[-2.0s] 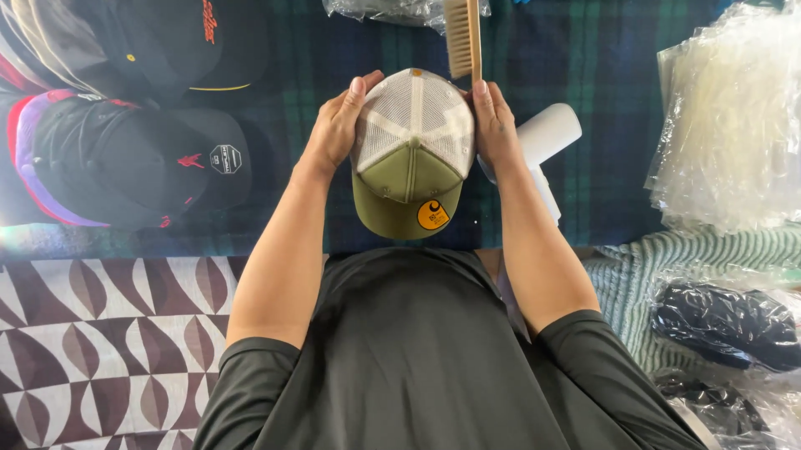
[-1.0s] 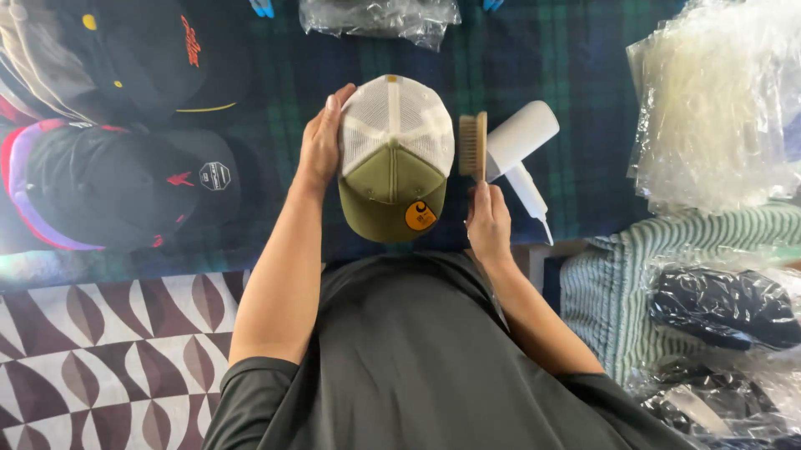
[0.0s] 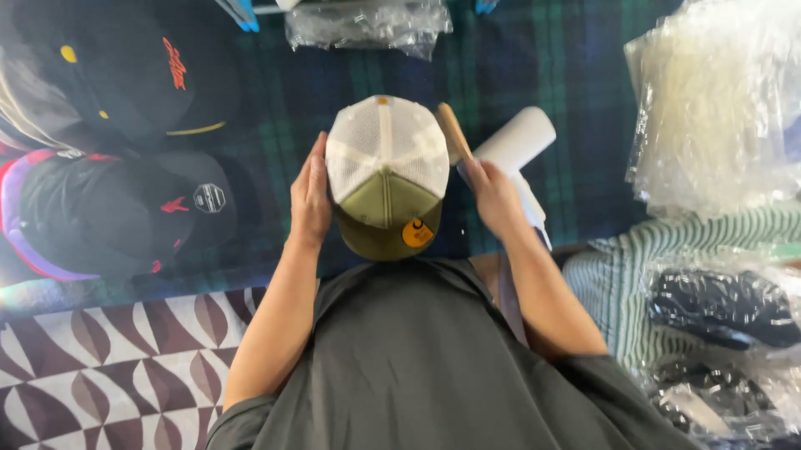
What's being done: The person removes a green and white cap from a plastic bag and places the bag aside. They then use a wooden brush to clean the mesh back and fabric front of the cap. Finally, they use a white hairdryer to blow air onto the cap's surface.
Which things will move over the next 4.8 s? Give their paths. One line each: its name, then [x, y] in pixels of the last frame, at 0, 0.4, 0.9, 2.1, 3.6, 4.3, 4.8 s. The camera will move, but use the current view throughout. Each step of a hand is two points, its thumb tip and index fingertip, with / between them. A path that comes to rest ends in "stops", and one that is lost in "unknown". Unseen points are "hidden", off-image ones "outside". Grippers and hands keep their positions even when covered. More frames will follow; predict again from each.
green and white mesh cap: [388, 176] [388, 173] [374, 167] [388, 177] stops
wooden brush: [459, 145] [438, 165] [427, 106] [332, 86] [369, 203] [334, 107] [324, 216]
left hand: [314, 162]/[323, 136] [321, 168]/[324, 141] [389, 183]/[376, 144] [299, 96]/[324, 91] [357, 230]/[348, 201] [310, 115]/[312, 127] [325, 238]/[306, 209]
right hand: [471, 162]/[467, 173] [454, 188]/[463, 190] [428, 154]/[441, 149] [453, 153]/[449, 151] [438, 183]/[436, 154] [432, 181]/[440, 151] [434, 183]/[443, 149]

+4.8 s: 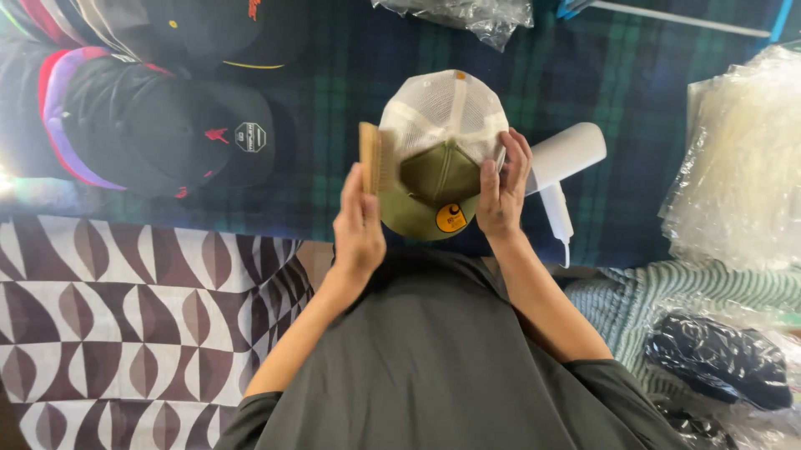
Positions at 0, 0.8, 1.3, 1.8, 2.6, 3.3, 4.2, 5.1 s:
green and white mesh cap: [439, 153] [440, 152] [441, 151] [436, 148] [434, 150] [438, 155] [440, 219] [443, 119]
wooden brush: [372, 175] [362, 202] [399, 241] [529, 226] [519, 188] [503, 202] [520, 207] [520, 207]
left hand: [368, 198]/[355, 164] [376, 223]/[374, 219] [321, 190]/[380, 186] [370, 189]/[378, 191] [370, 188]/[378, 190] [378, 197]/[378, 182] [396, 175]/[397, 161] [399, 55]/[399, 70]
right hand: [490, 166]/[506, 134] [374, 250]/[380, 216] [411, 260]/[419, 245] [530, 246]/[536, 246] [518, 214]/[517, 214] [510, 216]/[518, 205] [505, 193]/[511, 172] [491, 87]/[489, 84]

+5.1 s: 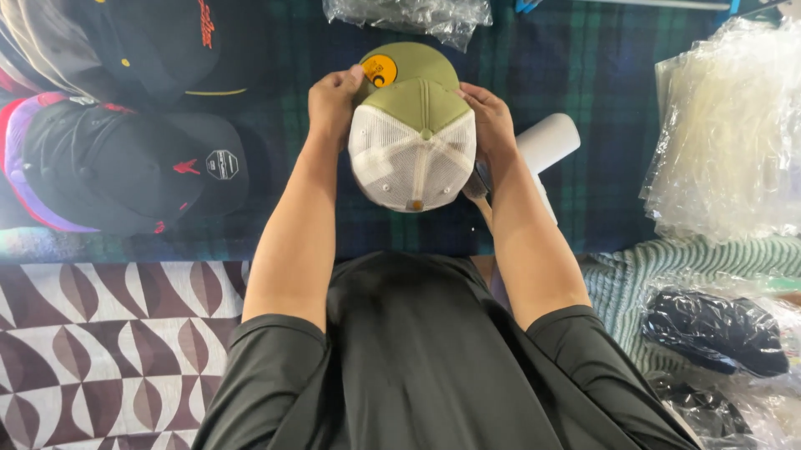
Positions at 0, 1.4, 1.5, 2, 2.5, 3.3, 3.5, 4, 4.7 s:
wooden brush: [479, 198] [477, 195] [477, 194] [558, 170] outside [363, 6] [343, 30] [531, 42] [506, 180]
left hand: [360, 68]/[363, 83] [392, 211]/[351, 177] [398, 207]/[366, 180] [413, 212]/[410, 195] [410, 206]/[408, 191] [411, 208]/[401, 181] [414, 204]/[408, 166] [416, 208]/[407, 168] [419, 207]/[419, 184]
right hand: [457, 91]/[456, 87] [475, 213]/[483, 193] [478, 208]/[487, 195] [568, 209]/[575, 187] [500, 53]/[497, 21] [412, 60]/[394, 50] [380, 56]/[380, 58] [539, 108]/[545, 82] [483, 192]/[489, 175]

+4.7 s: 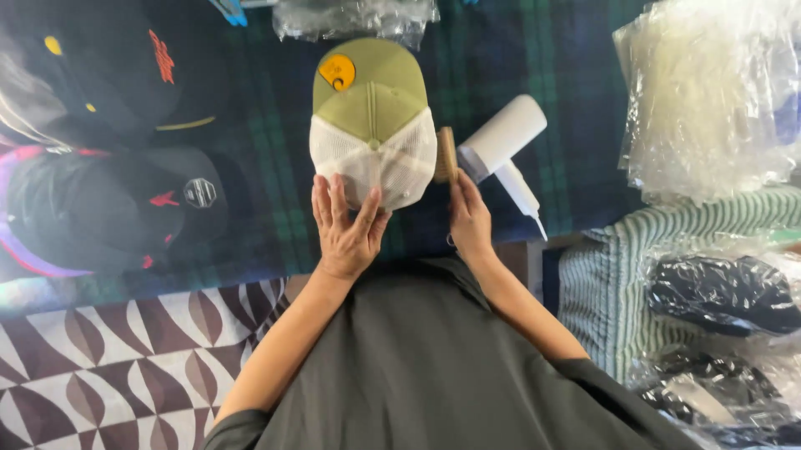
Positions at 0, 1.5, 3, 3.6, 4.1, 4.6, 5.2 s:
green and white mesh cap: [372, 124] [372, 136] [355, 105] [350, 99] [356, 92] stops
wooden brush: [449, 171] [453, 185] [324, 85] [359, 70] [427, 60] [404, 58] [438, 25]
left hand: [389, 211]/[381, 188] [365, 226]/[354, 201] [400, 161]/[397, 125] stops
right hand: [453, 188]/[456, 171] [456, 207]/[464, 185] [335, 75]/[324, 70] [386, 75]/[371, 57] [444, 78]/[443, 60] [421, 77]/[417, 53] [447, 51]/[447, 23]

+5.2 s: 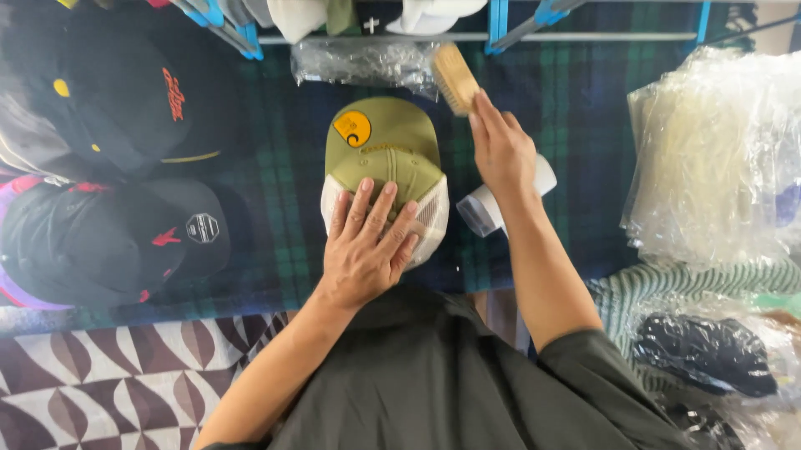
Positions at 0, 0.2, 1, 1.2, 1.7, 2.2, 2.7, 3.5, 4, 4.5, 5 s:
green and white mesh cap: [384, 181] [382, 182] [375, 195] [369, 195] [384, 196] [384, 198] [384, 198] [387, 186] [386, 191] [384, 197] [382, 220]
wooden brush: [463, 93] [448, 160] [405, 93] [459, 112] [476, 222] [472, 246] [383, 319] [290, 246] stops
left hand: [417, 238]/[419, 203] [416, 238]/[421, 204] [409, 246]/[410, 217] [390, 276]/[389, 254] [340, 247]/[329, 227] [337, 255]/[328, 244] [399, 354]/[392, 314] [360, 256]/[341, 233] [369, 258]/[347, 242] [366, 261]/[341, 239] [383, 286]/[318, 206]
right hand: [469, 119]/[473, 94] [460, 179]/[459, 157] [427, 110]/[418, 88] [474, 126]/[472, 108] [450, 239]/[452, 249] [464, 261]/[462, 270] [379, 354]/[390, 323] [419, 259]/[435, 234] [416, 257]/[434, 239] [414, 257]/[436, 233] [399, 280]/[458, 195]

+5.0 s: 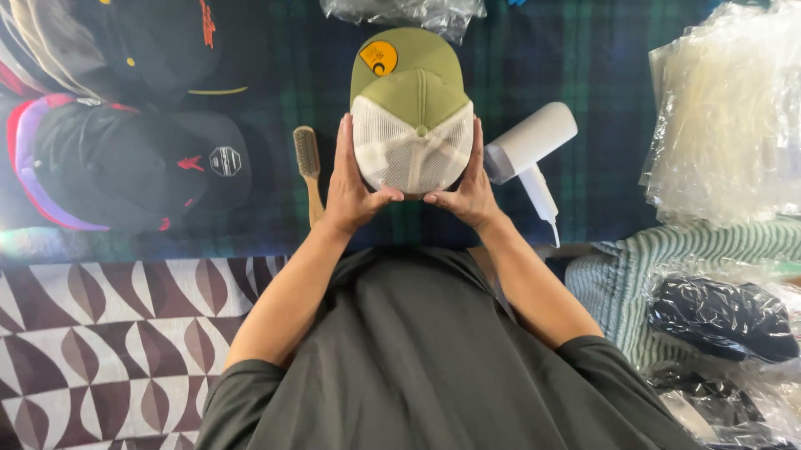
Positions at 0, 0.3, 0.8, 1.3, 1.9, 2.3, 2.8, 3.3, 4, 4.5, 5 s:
green and white mesh cap: [412, 114] [412, 109] [417, 112] [422, 128] [422, 128] [408, 120] [415, 121] [414, 127] [402, 113] [403, 116] [408, 123]
white hairdryer: [529, 149] [529, 149] [529, 149] [525, 143] [350, 167] [344, 117] [386, 70] [408, 65] [290, 90] [298, 142] [383, 56]
left hand: [404, 206]/[343, 122] [412, 214]/[345, 120] [408, 209]/[339, 123] [401, 237]/[393, 216] [419, 217]/[386, 207] [356, 174]/[315, 149] [377, 122]/[336, 115] [417, 114]/[352, 101] [287, 123]/[287, 127] [305, 182]/[300, 199] [369, 118]/[340, 114]
right hand: [420, 206]/[482, 121] [422, 213]/[483, 117] [475, 191]/[525, 123] [510, 186]/[526, 163] [386, 270]/[392, 212] [446, 116]/[443, 84] [443, 108]/[438, 78] stops

